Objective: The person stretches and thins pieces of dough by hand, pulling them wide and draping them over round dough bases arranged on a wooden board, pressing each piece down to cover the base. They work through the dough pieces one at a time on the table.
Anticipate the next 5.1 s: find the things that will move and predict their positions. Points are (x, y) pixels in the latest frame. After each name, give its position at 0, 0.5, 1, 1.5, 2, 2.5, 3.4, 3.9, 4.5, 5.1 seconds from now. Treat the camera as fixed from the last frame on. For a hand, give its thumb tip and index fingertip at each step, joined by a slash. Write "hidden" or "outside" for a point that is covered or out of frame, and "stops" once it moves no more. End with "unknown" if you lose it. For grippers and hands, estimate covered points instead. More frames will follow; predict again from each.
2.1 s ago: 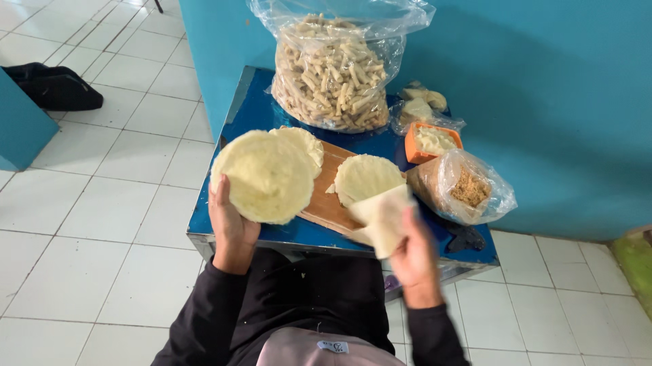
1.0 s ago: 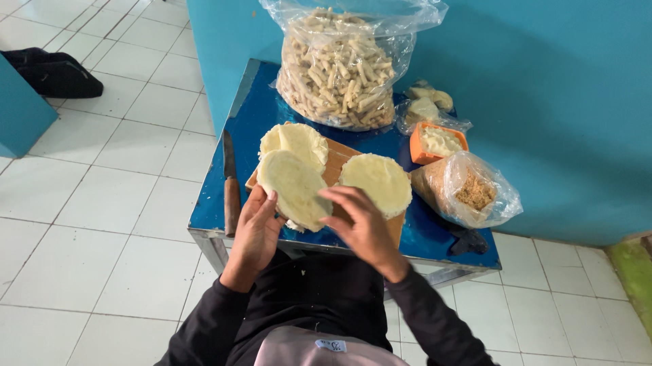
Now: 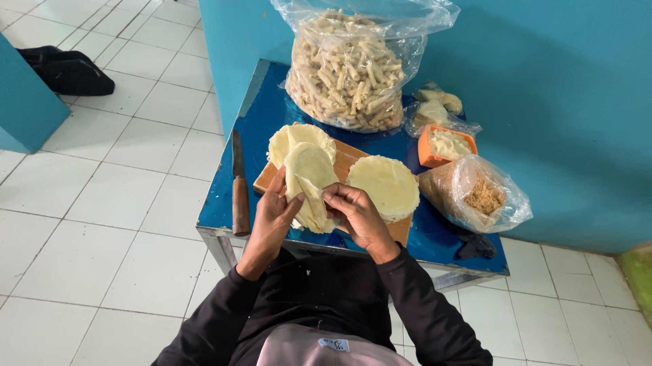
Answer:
stack of thin round dough sheets: (311, 183) (313, 182) (311, 182) (309, 178) (316, 181) (314, 189) (285, 178) (287, 181) (299, 186) (313, 186)
thin round dough sheet: hidden hidden hidden hidden hidden hidden (335, 212) (399, 165) (382, 184) (382, 184)
left hand: (305, 196)/(294, 161) (307, 204)/(289, 160) (316, 196)/(298, 193) (291, 198)/(282, 165) (301, 195)/(296, 170) (294, 193)/(287, 194) (240, 164)/(238, 170) (247, 169)/(250, 175) (291, 178)/(285, 179) (297, 185)/(302, 178)
right hand: (328, 194)/(323, 197) (320, 198)/(315, 201) (322, 197)/(316, 201) (338, 185)/(332, 189) (315, 186)/(321, 189) (333, 179)/(327, 178) (372, 210)/(359, 204) (394, 180)/(388, 168) (350, 201)/(349, 184) (337, 188)/(333, 188)

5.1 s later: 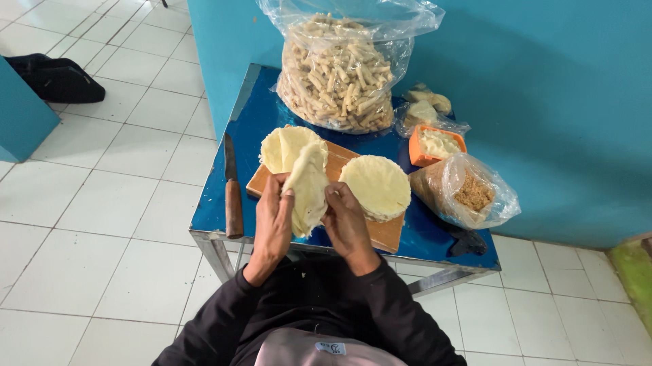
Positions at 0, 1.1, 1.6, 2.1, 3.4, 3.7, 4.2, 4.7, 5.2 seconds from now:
stack of thin round dough sheets: (307, 188) (280, 182) (279, 185) (286, 195) (292, 197) (302, 197) (313, 201) (311, 209) (293, 205)
thin round dough sheet: hidden (322, 208) (398, 233) (374, 181) stops
left hand: (290, 188)/(295, 180) (238, 166)/(262, 154) (238, 169)/(263, 159) (249, 179)/(266, 169) (257, 178)/(270, 163) (274, 179)/(282, 181) (302, 190)/(305, 181) (291, 181)/(306, 179) (273, 167)/(290, 163)
right hand: (331, 189)/(326, 189) (361, 207)/(346, 200) (437, 222)/(425, 212) (373, 199)/(364, 183) (411, 203)/(407, 198) (369, 206)/(369, 194) (341, 188)/(335, 191) (338, 189)/(335, 188) (365, 217)/(354, 204)

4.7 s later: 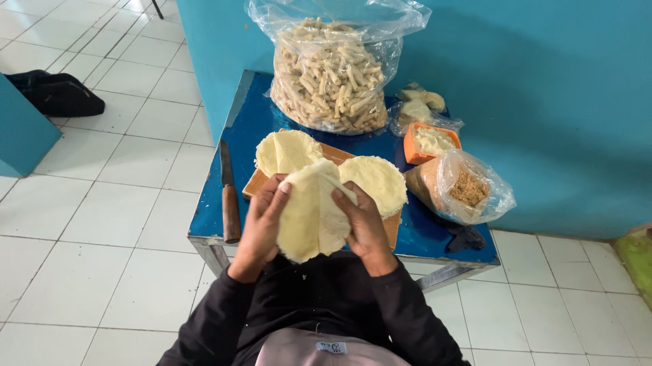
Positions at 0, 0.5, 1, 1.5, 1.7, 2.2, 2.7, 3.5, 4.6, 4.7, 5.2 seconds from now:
stack of thin round dough sheets: (309, 211) (291, 208) (280, 197) (290, 206) (295, 206) (308, 212) (307, 212) (300, 203) (307, 209) stops
thin round dough sheet: (334, 209) (337, 214) (442, 178) (371, 184) stops
left hand: (288, 184)/(303, 182) (269, 171)/(286, 166) (247, 179)/(263, 172) (254, 195)/(267, 176) (267, 197)/(277, 185) (301, 205)/(303, 188) (310, 213)/(301, 198) (312, 205)/(298, 173) (290, 205)/(303, 172) (292, 208)/(306, 177) (281, 205)/(300, 176)
right hand: (335, 190)/(332, 189) (364, 218)/(353, 205) (458, 176)/(451, 161) (382, 212)/(366, 195) (369, 214)/(364, 193) (333, 210)/(327, 212) (334, 207)/(329, 208) (325, 213)/(320, 216) (335, 193)/(324, 196) (335, 196)/(320, 195) (340, 198)/(329, 188)

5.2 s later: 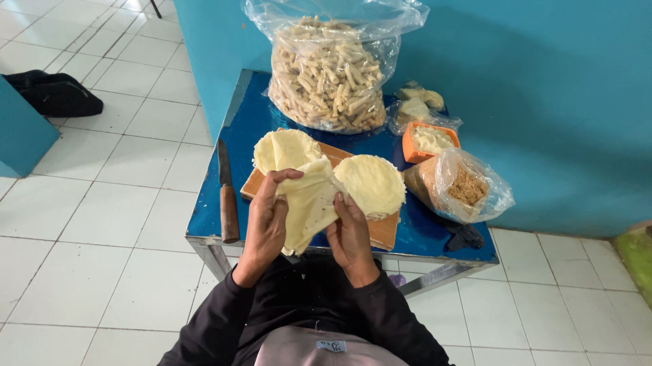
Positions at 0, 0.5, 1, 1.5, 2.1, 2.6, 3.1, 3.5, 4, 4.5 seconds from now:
stack of thin round dough sheets: (306, 205) (300, 208) (296, 206) (285, 206) (250, 183) (281, 198) (299, 214) (310, 242) (302, 241) (281, 207)
thin round dough sheet: hidden hidden (320, 218) (315, 222) (354, 247) (369, 182) stops
thin round dough sheet: hidden hidden hidden hidden hidden hidden hidden hidden (328, 247) (381, 230)
left hand: (280, 204)/(299, 175) (271, 203)/(291, 180) (264, 204)/(278, 180) (259, 201)/(279, 181) (209, 186)/(209, 156) (250, 198)/(255, 178) (275, 226)/(288, 209) (293, 272)/(278, 238) (287, 228)/(290, 225) (243, 198)/(247, 186)
right hand: (339, 197)/(328, 187) (336, 189)/(332, 193) (325, 196)/(322, 184) (333, 206)/(320, 194) (382, 237)/(370, 226) (369, 188)/(360, 177) (362, 221)/(360, 203) (319, 239)/(323, 242) (337, 232)/(324, 223) (416, 225)/(407, 213)

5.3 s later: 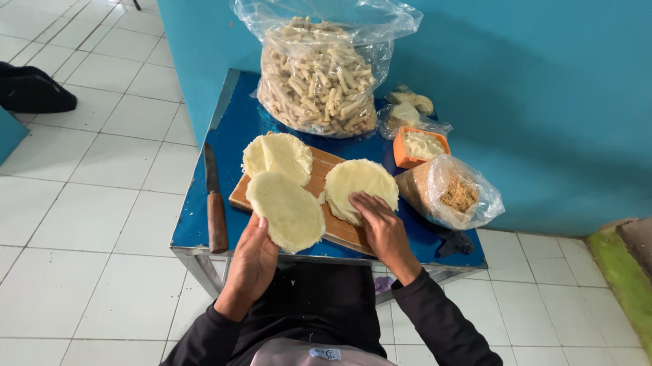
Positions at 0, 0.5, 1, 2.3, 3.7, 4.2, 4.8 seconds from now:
stack of thin round dough sheets: (285, 211) (297, 198) (304, 201) (283, 170) (276, 173) stops
thin round dough sheet: hidden hidden hidden (384, 168) (316, 200) (323, 221) (320, 225)
left hand: (261, 217)/(275, 196) (282, 206)/(288, 194) (290, 204)/(293, 200) (255, 154)/(251, 152) (318, 211)/(317, 203) (309, 201)/(312, 204) (319, 207)/(318, 214)
right hand: (365, 213)/(352, 196) (299, 225)/(304, 216) (331, 204)/(324, 207) (426, 159)/(417, 145) (335, 208)/(331, 206) (343, 206)/(338, 211) (342, 216)/(336, 217)

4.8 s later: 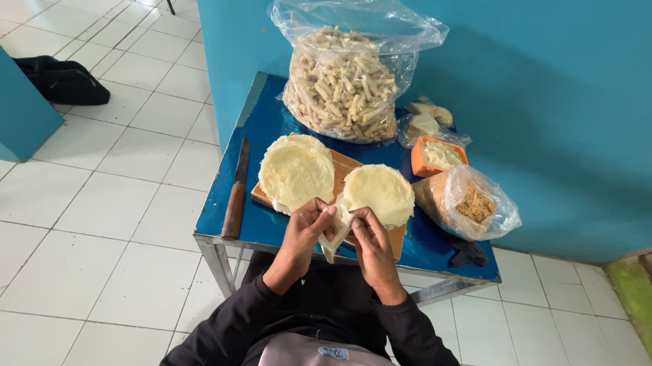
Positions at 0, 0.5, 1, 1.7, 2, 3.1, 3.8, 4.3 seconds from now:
thin round dough sheet: (334, 227) (333, 239) (331, 252) (331, 259) (347, 267) (375, 191) (374, 181) hidden
torn thin dough sheet: hidden hidden hidden hidden (328, 263) (275, 231) (364, 219) (374, 196)
left hand: (334, 209)/(332, 216) (331, 236)/(327, 233) (343, 252)/(322, 233) (315, 231)/(316, 233) (336, 251)/(318, 238) (261, 200)/(272, 190) (371, 195)/(382, 192) (380, 170)/(380, 153)
right hand: (356, 220)/(350, 221) (342, 232)/(345, 233) (341, 244)/(345, 243) (350, 242)/(349, 243) (353, 247)/(353, 248) (374, 205)/(363, 190) (399, 220)/(385, 187) (397, 177)/(399, 175)

